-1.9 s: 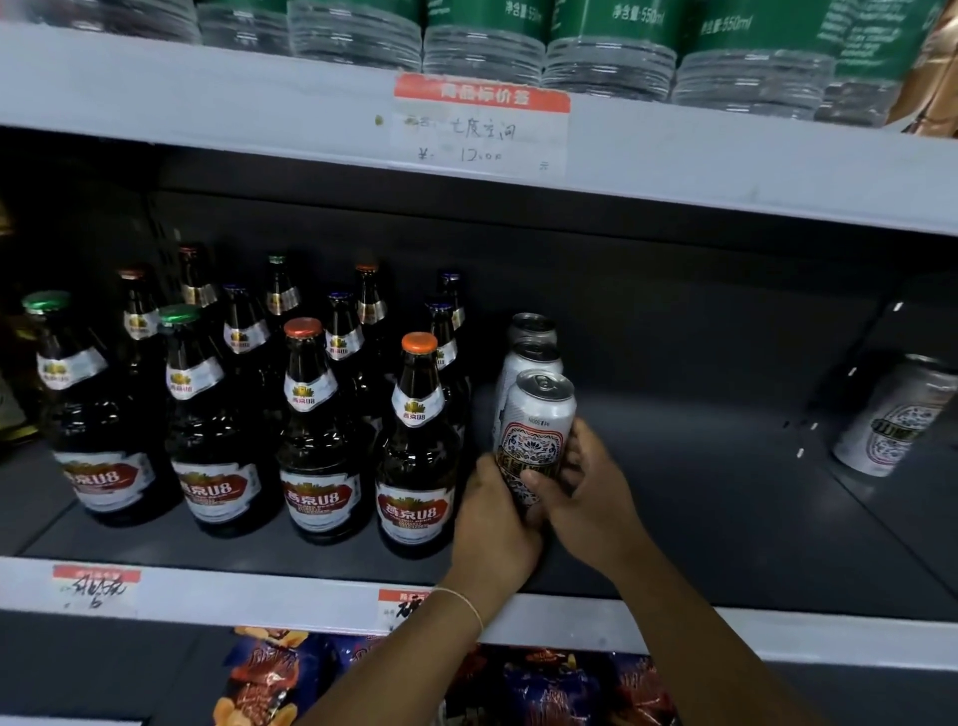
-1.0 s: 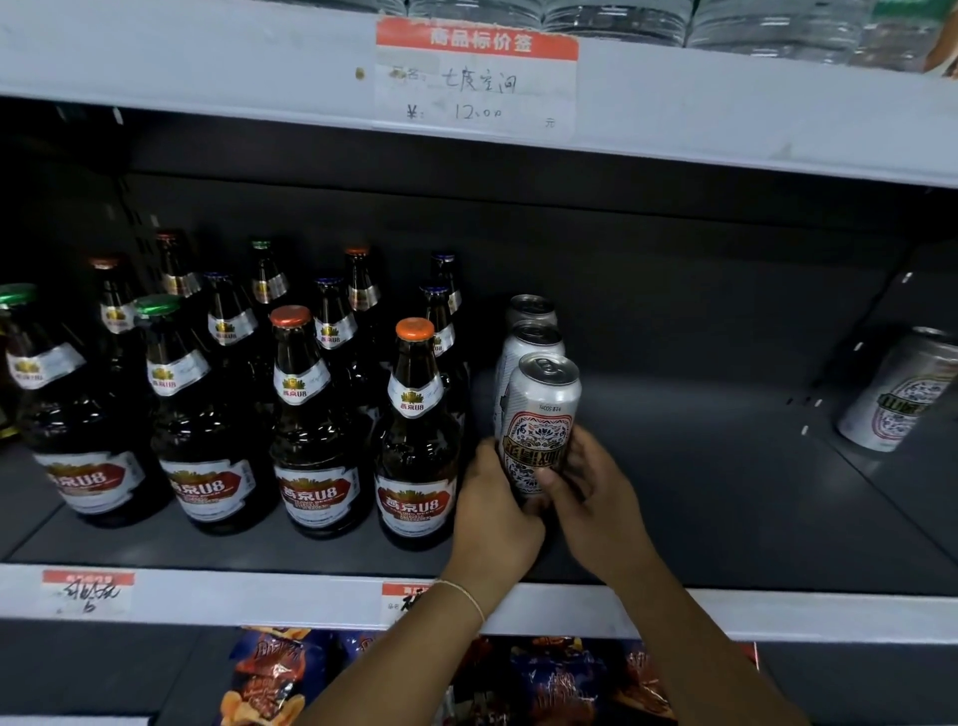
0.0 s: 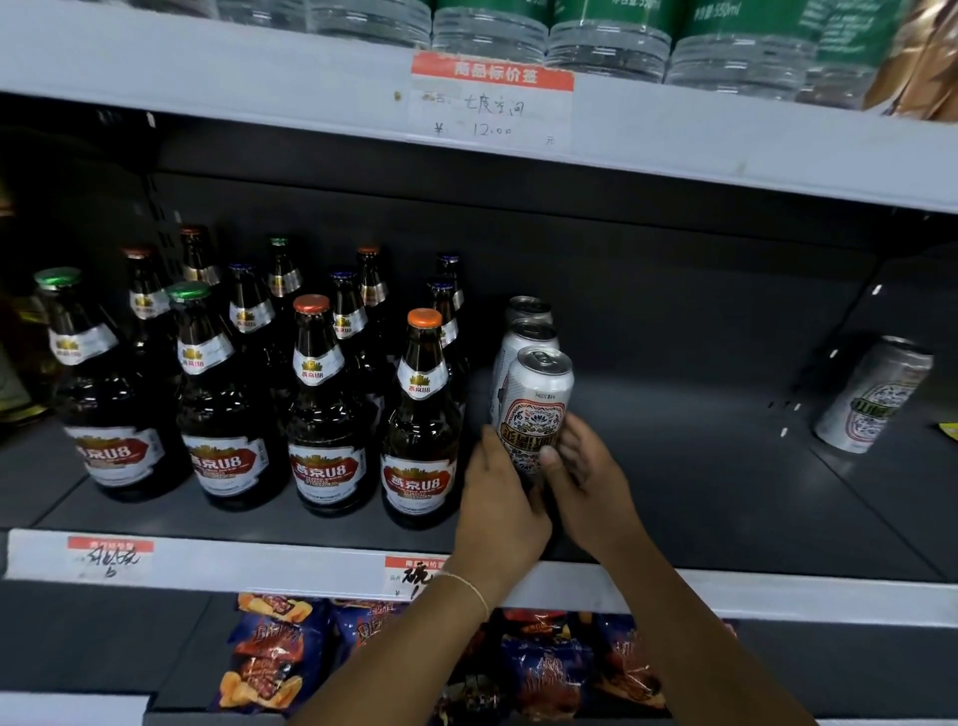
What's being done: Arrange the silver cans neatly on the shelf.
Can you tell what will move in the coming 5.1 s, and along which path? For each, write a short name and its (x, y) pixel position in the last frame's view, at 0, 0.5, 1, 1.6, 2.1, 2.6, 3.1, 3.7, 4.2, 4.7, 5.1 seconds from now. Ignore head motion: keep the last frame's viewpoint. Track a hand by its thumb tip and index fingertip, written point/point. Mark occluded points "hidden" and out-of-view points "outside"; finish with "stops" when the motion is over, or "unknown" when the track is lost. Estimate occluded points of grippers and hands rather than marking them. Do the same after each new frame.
silver ChongQing beer can with red lettering: (873, 395) (873, 395) (873, 395) (870, 394) (864, 393) (782, 397) (648, 422) (554, 459) (537, 462) stops
left hand: (534, 483)/(488, 421) (686, 433)/(680, 380) (852, 389)/(853, 358) (868, 397)/(868, 356) (822, 423)/(806, 374) (805, 459)/(763, 406) (660, 491)/(625, 443) (558, 523)/(543, 463) (541, 525)/(530, 466) (539, 521)/(528, 465) (531, 527)/(520, 467)
right hand: (542, 453)/(548, 413) (709, 411)/(700, 388) (889, 410)/(882, 391) (864, 398)/(895, 388) (840, 395)/(876, 381) (763, 403)/(792, 377) (626, 446)/(663, 402) (535, 500)/(566, 443) (517, 499)/(546, 441) (517, 502)/(546, 441) (507, 496)/(528, 435)

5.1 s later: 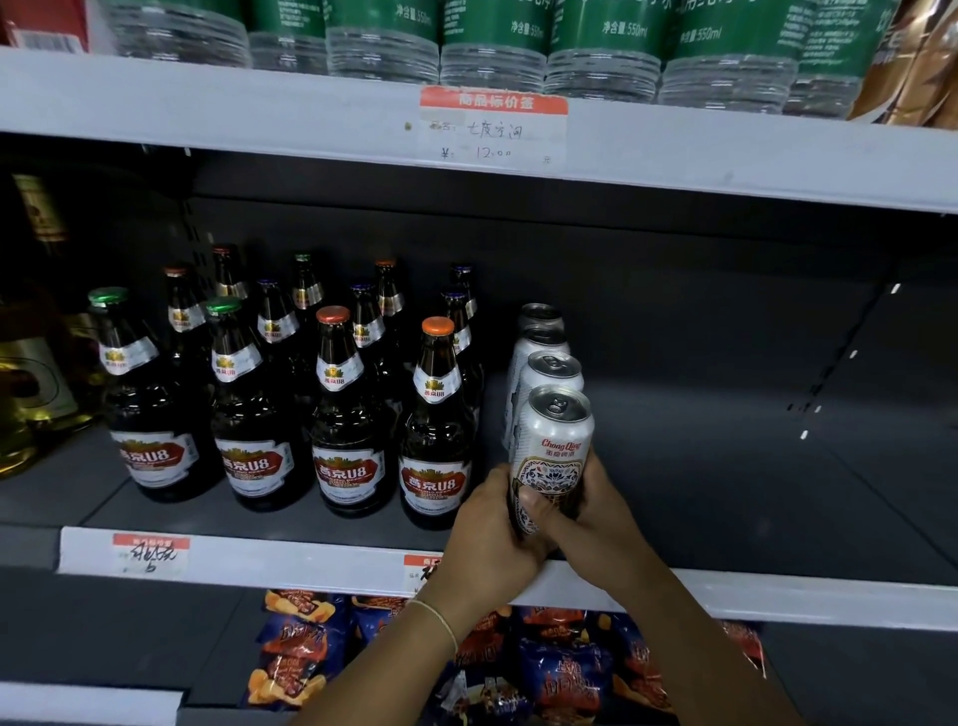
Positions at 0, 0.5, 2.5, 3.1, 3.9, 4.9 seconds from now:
left hand: (545, 526)/(533, 468) (541, 525)/(534, 470) (564, 513)/(532, 466) (567, 517)/(534, 469) (546, 521)/(537, 480) (480, 494)/(459, 510)
right hand: (520, 496)/(540, 437) (519, 490)/(539, 431) (585, 374)/(535, 383) (583, 388)/(532, 407) (536, 508)/(554, 466) (533, 515)/(555, 470)

